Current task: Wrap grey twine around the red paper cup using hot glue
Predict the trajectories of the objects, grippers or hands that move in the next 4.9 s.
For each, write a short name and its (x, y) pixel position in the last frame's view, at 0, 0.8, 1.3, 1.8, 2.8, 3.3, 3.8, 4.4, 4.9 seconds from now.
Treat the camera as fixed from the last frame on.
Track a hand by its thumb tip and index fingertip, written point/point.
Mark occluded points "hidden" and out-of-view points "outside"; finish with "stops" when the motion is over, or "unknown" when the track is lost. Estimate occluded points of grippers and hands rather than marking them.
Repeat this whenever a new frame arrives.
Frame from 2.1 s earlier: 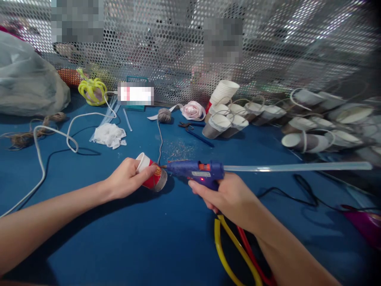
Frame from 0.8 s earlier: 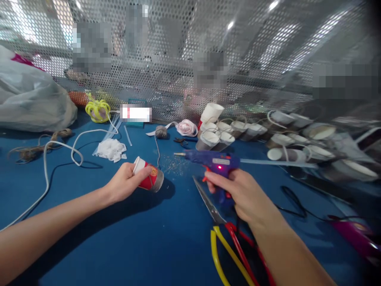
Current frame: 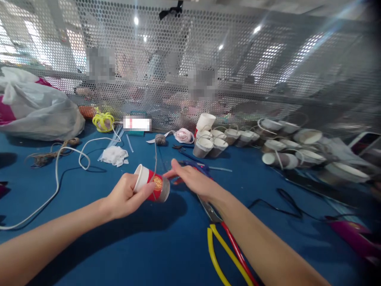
red paper cup: (153, 185) (152, 191) (153, 195) (153, 196) (151, 195) (151, 195) (150, 197) (150, 190) (151, 180)
grey twine: (156, 160) (167, 158) (164, 162) (161, 164) (158, 168) (157, 168) (157, 167) (155, 161) (154, 156)
left hand: (153, 184)/(139, 197) (154, 177)/(150, 192) (154, 186)/(146, 204) (150, 193)/(140, 210) (148, 190)/(138, 211) (148, 187)/(138, 209) (148, 188)/(135, 209) (149, 181)/(141, 201) (151, 172)/(153, 189)
right hand: (171, 159)/(164, 180) (168, 161)/(168, 165) (165, 163)/(167, 170) (160, 171)/(163, 178) (157, 174)/(161, 182) (156, 176)/(160, 183) (155, 177)/(161, 184) (154, 171)/(159, 178) (169, 161)/(170, 179)

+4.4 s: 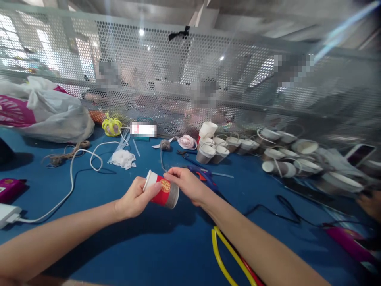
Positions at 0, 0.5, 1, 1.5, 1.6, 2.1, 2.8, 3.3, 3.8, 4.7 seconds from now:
red paper cup: (161, 191) (161, 182) (159, 185) (164, 190) (164, 191) (163, 195) (160, 192) (158, 191) (159, 189) (156, 187)
blue hot glue gun: (203, 175) (203, 175) (203, 175) (203, 175) (203, 175) (203, 175) (202, 173) (205, 161) (201, 179) (196, 197)
grey twine: (163, 165) (162, 161) (162, 161) (162, 163) (162, 162) (154, 162) (161, 160) stops
left hand: (161, 183)/(153, 201) (161, 175)/(162, 191) (164, 171)/(167, 180) (170, 185)/(167, 193) (170, 184)/(166, 194) (169, 183)/(161, 193) (164, 182)/(159, 193) (162, 180)/(158, 193) (161, 178)/(156, 192) (159, 176)/(158, 191)
right hand: (163, 174)/(167, 181) (177, 165)/(177, 182) (170, 180)/(177, 190) (170, 169)/(162, 180) (168, 166)/(157, 177) (161, 161)/(149, 171) (206, 179)/(212, 181) (201, 170)/(202, 174) (194, 187)/(193, 194) (189, 209)/(187, 208)

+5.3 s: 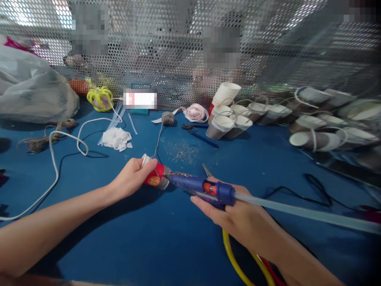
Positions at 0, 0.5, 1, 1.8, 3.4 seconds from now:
right hand: (195, 199)/(192, 199) (195, 198)/(193, 196) (197, 195)/(197, 200) (198, 194)/(195, 198) (204, 199)/(190, 197)

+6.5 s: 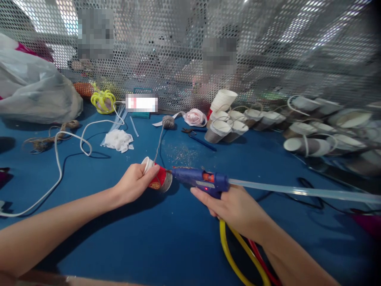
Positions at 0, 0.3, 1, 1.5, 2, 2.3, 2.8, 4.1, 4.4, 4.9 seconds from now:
red paper cup: (157, 176) (157, 174) (155, 169) (162, 179) (163, 183) (162, 186) (165, 192) stops
blue hot glue gun: (204, 180) (209, 178) (205, 150) (208, 159) stops
grey twine: (159, 145) (159, 145) (159, 145) (159, 145) (184, 154) (189, 155) (185, 156) (181, 150) stops
right hand: (192, 190)/(215, 214) (196, 185)/(203, 198) (198, 151)/(203, 162) (173, 149)/(169, 165) (183, 144)/(183, 153) (190, 142)/(190, 152) (186, 145)/(186, 155) (171, 158)/(175, 169) stops

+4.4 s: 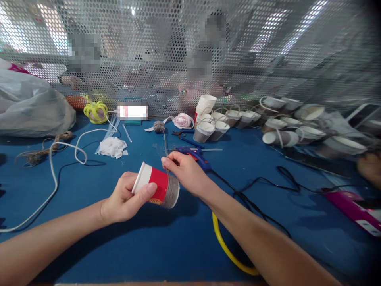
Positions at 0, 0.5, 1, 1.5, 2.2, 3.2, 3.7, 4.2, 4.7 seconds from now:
red paper cup: (157, 186) (157, 187) (156, 185) (143, 164) (147, 170) (150, 176) stops
grey twine: (166, 150) (168, 150) (164, 151) (160, 143) (160, 143) (158, 151) stops
left hand: (154, 184)/(144, 204) (153, 186)/(139, 204) (153, 183)/(142, 202) (142, 151)/(143, 161) (155, 163)/(150, 167) (159, 169)/(153, 178) (156, 167)/(150, 175) (157, 169)/(151, 178) (156, 169)/(156, 178)
right hand: (161, 157)/(167, 167) (164, 156)/(169, 166) (158, 163)/(166, 173) (163, 153)/(165, 164) (158, 178)/(166, 184) (163, 173)/(164, 176) (173, 161)/(175, 168) (169, 165)/(172, 172) (161, 176)/(165, 176)

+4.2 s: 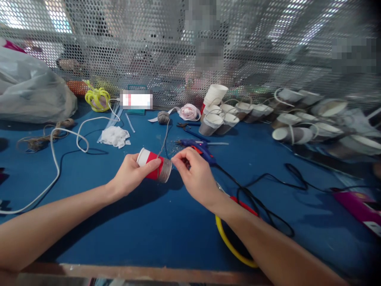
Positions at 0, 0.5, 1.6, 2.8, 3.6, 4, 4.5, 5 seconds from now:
red paper cup: (154, 165) (154, 165) (153, 163) (153, 163) (154, 162) (145, 154) (146, 157) (148, 159)
left hand: (161, 160)/(155, 169) (161, 160)/(159, 169) (159, 160)/(155, 167) (160, 161)/(155, 169) (159, 160)/(154, 168) (150, 145)/(148, 150) (151, 149)/(148, 155) (154, 152)/(150, 160)
right hand: (174, 157)/(177, 164) (165, 167)/(169, 167) (171, 162)/(173, 163) (182, 149)/(185, 160) (179, 153)/(185, 165) (161, 182)/(171, 187) (184, 196)/(178, 204) (296, 123)/(271, 147)

